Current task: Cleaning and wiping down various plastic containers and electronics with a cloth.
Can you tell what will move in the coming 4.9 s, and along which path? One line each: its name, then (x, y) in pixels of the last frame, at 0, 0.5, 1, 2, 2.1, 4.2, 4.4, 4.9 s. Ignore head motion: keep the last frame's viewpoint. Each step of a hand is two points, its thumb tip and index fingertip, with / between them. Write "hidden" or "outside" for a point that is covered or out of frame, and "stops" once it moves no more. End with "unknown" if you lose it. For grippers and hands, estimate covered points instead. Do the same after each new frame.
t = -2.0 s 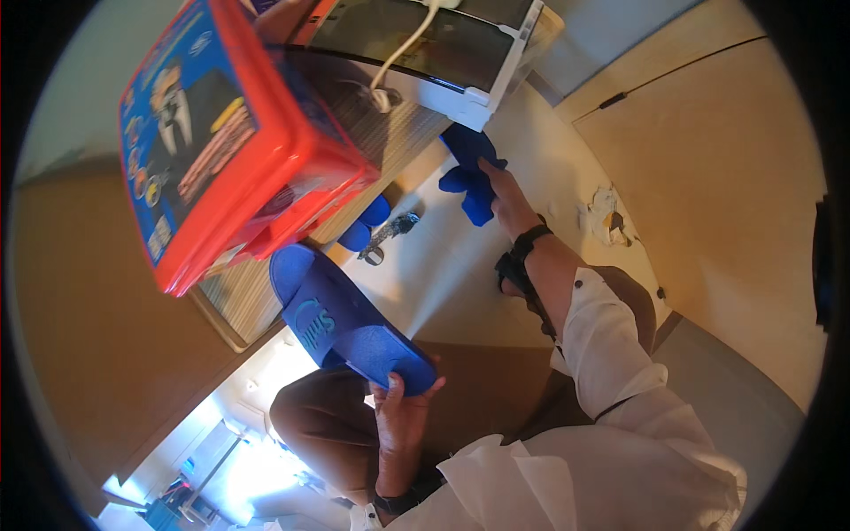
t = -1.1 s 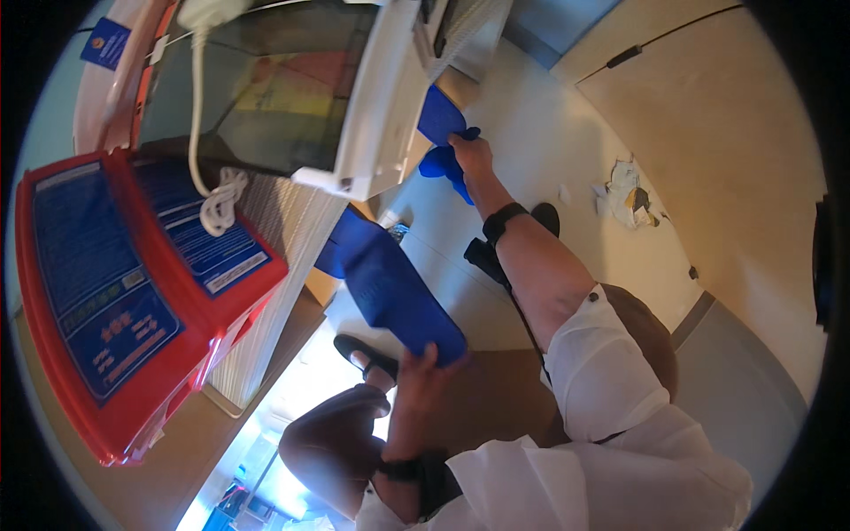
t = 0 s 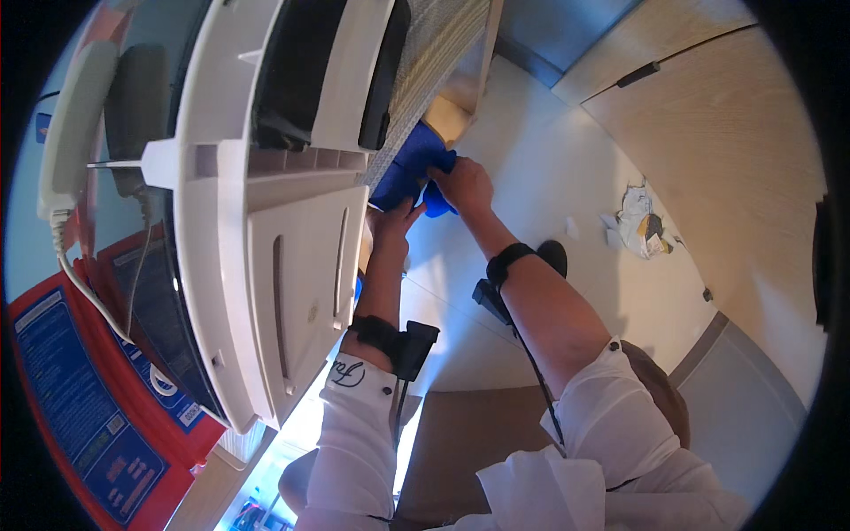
blue slide slipper: (393, 187) (384, 188) (357, 171) hidden hidden hidden hidden hidden
blue slide slipper: (421, 149) (414, 148) (394, 130) hidden hidden hidden hidden hidden
blue cleaning cloth: (438, 194) (433, 195) (434, 186) (492, 175) (482, 190) outside outside outside
white mini vending box with dark doors and power cord: (212, 206) (212, 206) (212, 206) (212, 206) (212, 206) outside outside outside
left hand: (411, 201)/(380, 188) (401, 206)/(351, 193) (397, 206)/(353, 190) (291, 226)/(370, 190) (282, 210)/(371, 181) outside outside outside
right hand: (428, 172)/(451, 175) (420, 167)/(441, 172) (427, 172)/(444, 175) (540, 111)/(524, 102) (539, 124)/(522, 113) outside outside outside

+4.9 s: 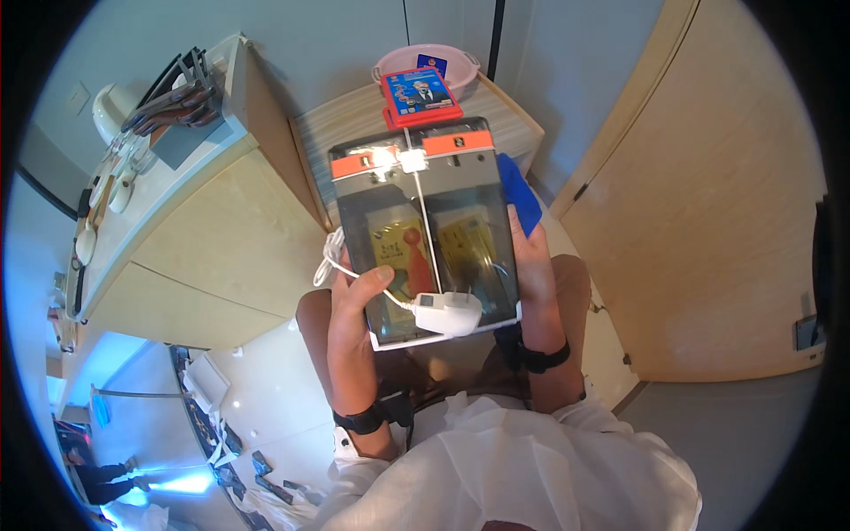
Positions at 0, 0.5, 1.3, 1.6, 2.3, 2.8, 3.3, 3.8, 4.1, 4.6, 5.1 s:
blue cleaning cloth: (519, 194) (492, 231) (498, 184) (462, 234) (468, 165) (448, 218) (489, 183) (484, 224) (493, 232) (533, 207) (518, 228)
white mini vending box with dark doors and power cord: (424, 232) (378, 217) (421, 234) (409, 231) (427, 245) (429, 247) (408, 229) (376, 213) (383, 214) (406, 198) (411, 193)
left hand: (385, 271)/(378, 228) (328, 274)/(336, 257) (404, 300)/(382, 223) (398, 290)/(363, 218) (424, 301)/(383, 225) (414, 295)/(369, 233) (377, 286)/(367, 234) (346, 270)/(351, 241) (366, 260)/(346, 218) (408, 254)/(369, 212) (437, 255)/(361, 218)
right hand: (506, 208)/(492, 192) (510, 317)/(488, 210) (457, 264)/(495, 173) (437, 318)/(453, 233) (435, 247)/(457, 158) (398, 312)/(384, 231) (481, 243)/(494, 160) (484, 284)/(485, 205) (481, 247)/(474, 216) (502, 226)/(504, 200) (497, 235)/(490, 224)

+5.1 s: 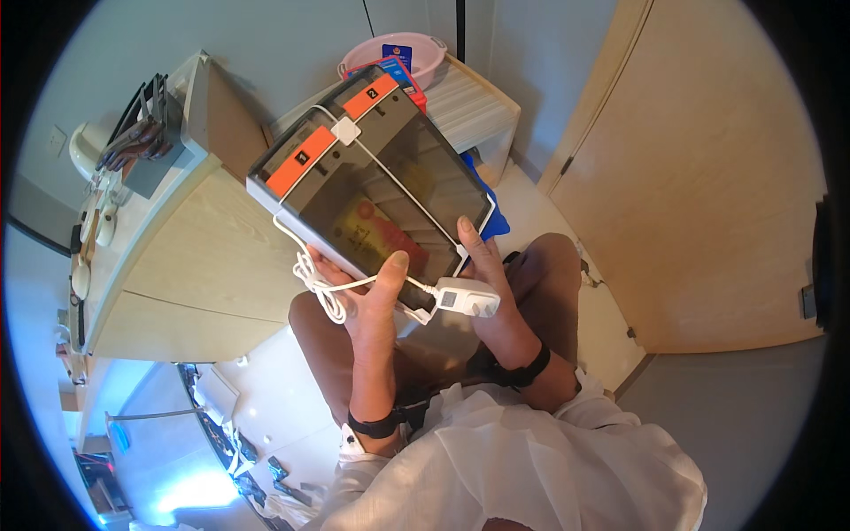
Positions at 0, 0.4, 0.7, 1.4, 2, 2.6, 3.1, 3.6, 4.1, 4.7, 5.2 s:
blue cleaning cloth: (491, 212) (515, 225) (539, 218) (524, 228) (508, 238) (461, 298) (445, 339) (446, 321) (486, 208) (399, 260) (404, 264)
white mini vending box with dark doors and power cord: (373, 190) (399, 190) (423, 183) (428, 182) (371, 224) (339, 230) (334, 250) (342, 229) (311, 218) (314, 209) (310, 209)
left hand: (399, 253)/(325, 222) (397, 274)/(349, 217) (381, 282)/(368, 223) (351, 265)/(287, 272) (287, 288)/(332, 213) (354, 283)/(358, 263) (347, 296)/(381, 262) (346, 238)/(381, 202) (310, 220)/(339, 183) (270, 237)/(300, 198) (263, 239)/(290, 200)
right hand: (466, 223)/(463, 211) (496, 236)/(484, 208) (521, 199)/(493, 190) (529, 201)/(500, 191) (488, 227)/(459, 220) (456, 216)/(421, 213) (446, 229)/(410, 238) (456, 230)/(417, 249) (526, 221)/(505, 187) (386, 313)/(388, 262) (393, 308)/(391, 270)

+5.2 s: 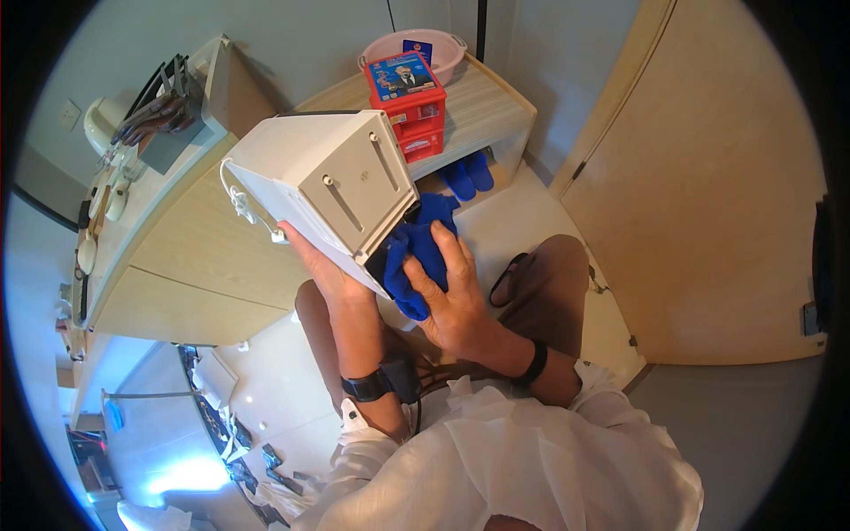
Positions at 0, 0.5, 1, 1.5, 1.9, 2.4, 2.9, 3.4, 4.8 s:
blue cleaning cloth: (417, 252) (461, 256) (433, 212) (421, 274) (507, 230) (424, 273) (425, 208) (427, 152) (440, 198)
white mini vending box with dark doors and power cord: (325, 194) (336, 199) (348, 192) (328, 206) (334, 220) (356, 223) (419, 270) (430, 271) (392, 276)
left hand: (277, 220)/(305, 184) (290, 221)/(319, 186) (301, 221)/(342, 186) (288, 239)/(324, 204) (307, 284)/(336, 243) (323, 250)/(346, 220) (361, 257)/(377, 243) (365, 260)/(388, 244) (390, 217)/(431, 203)
right hand: (403, 296)/(404, 256) (463, 259)/(458, 217) (402, 271)/(413, 210) (416, 314)/(406, 282) (542, 220)/(509, 199) (452, 354)/(420, 297) (450, 304)/(414, 230) (436, 251)/(418, 150) (479, 312)/(433, 206)

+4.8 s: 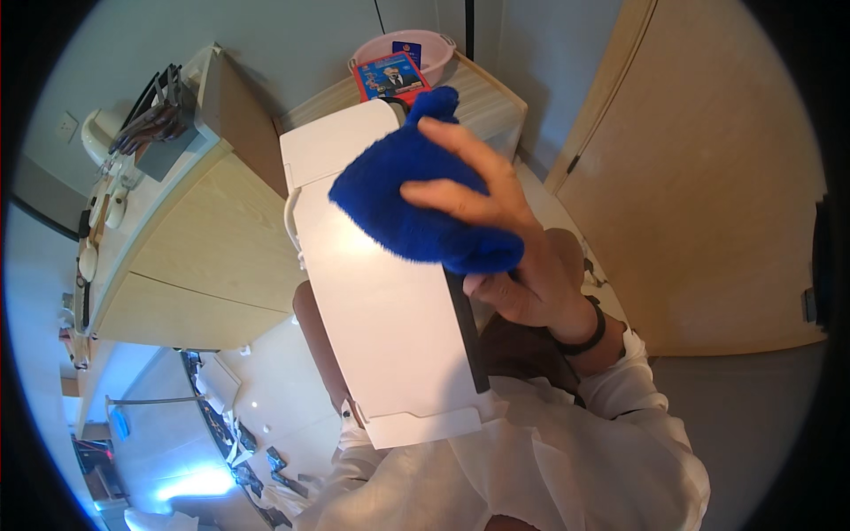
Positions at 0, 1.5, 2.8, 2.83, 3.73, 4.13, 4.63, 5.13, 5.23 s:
blue cleaning cloth: (414, 190) (425, 229) (434, 238) (436, 234) (403, 249) (433, 216) (451, 194) (442, 220) (436, 223)
white mini vending box with dark doors and power cord: (384, 272) (365, 205) (355, 205) (357, 205) (361, 207) stops
left hand: (380, 214)/(421, 199) (401, 282)/(352, 247) (374, 256)/(327, 231) (367, 248)/(330, 225) (310, 225)/(348, 204) (363, 250)/(327, 223) (370, 257)/(328, 223) (329, 229)/(345, 204) (321, 224)/(352, 199)
right hand: (456, 300)/(409, 198) (413, 280)/(405, 234) (417, 285)/(423, 239) (416, 281)/(432, 235) (402, 288)/(388, 258) (429, 266)/(416, 223) (450, 219)/(451, 169) (441, 251)/(438, 200) (432, 267)/(429, 213)

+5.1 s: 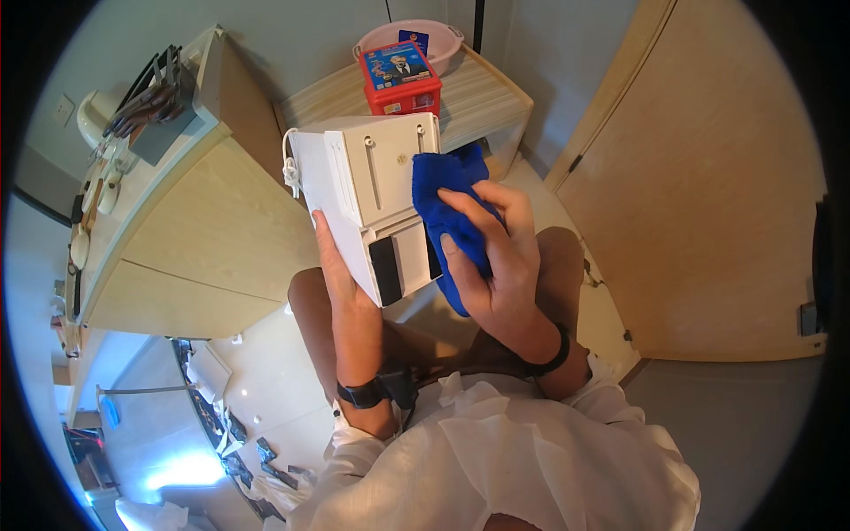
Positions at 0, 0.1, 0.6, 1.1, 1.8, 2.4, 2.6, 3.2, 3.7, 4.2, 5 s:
blue cleaning cloth: (452, 215) (446, 219) (409, 262) (491, 230) (412, 286) (463, 248) (463, 257) (446, 272) (427, 253) (419, 283) (431, 256)
white mini vending box with dark doors and power cord: (368, 198) (369, 197) (373, 194) (379, 199) (375, 193) (380, 203) (381, 203) (350, 197) (365, 199) (354, 199) (349, 198)
left hand: (331, 220)/(347, 195) (321, 215)/(354, 190) (316, 209)/(359, 188) (321, 216)/(353, 192) (371, 247)/(329, 217) (377, 257)/(353, 223) (372, 259)/(337, 225) (301, 214)/(333, 186) (311, 216)/(342, 194) (307, 216)/(336, 194) (299, 217)/(322, 194)
right hand: (448, 248)/(450, 195) (440, 264)/(442, 209) (407, 302)/(387, 273) (491, 237)/(501, 193) (415, 324)/(391, 312) (459, 277)/(453, 239) (455, 289)/(449, 251) (447, 296)/(442, 257) (425, 291)/(416, 240) (422, 327)/(406, 275) (437, 282)/(433, 226)

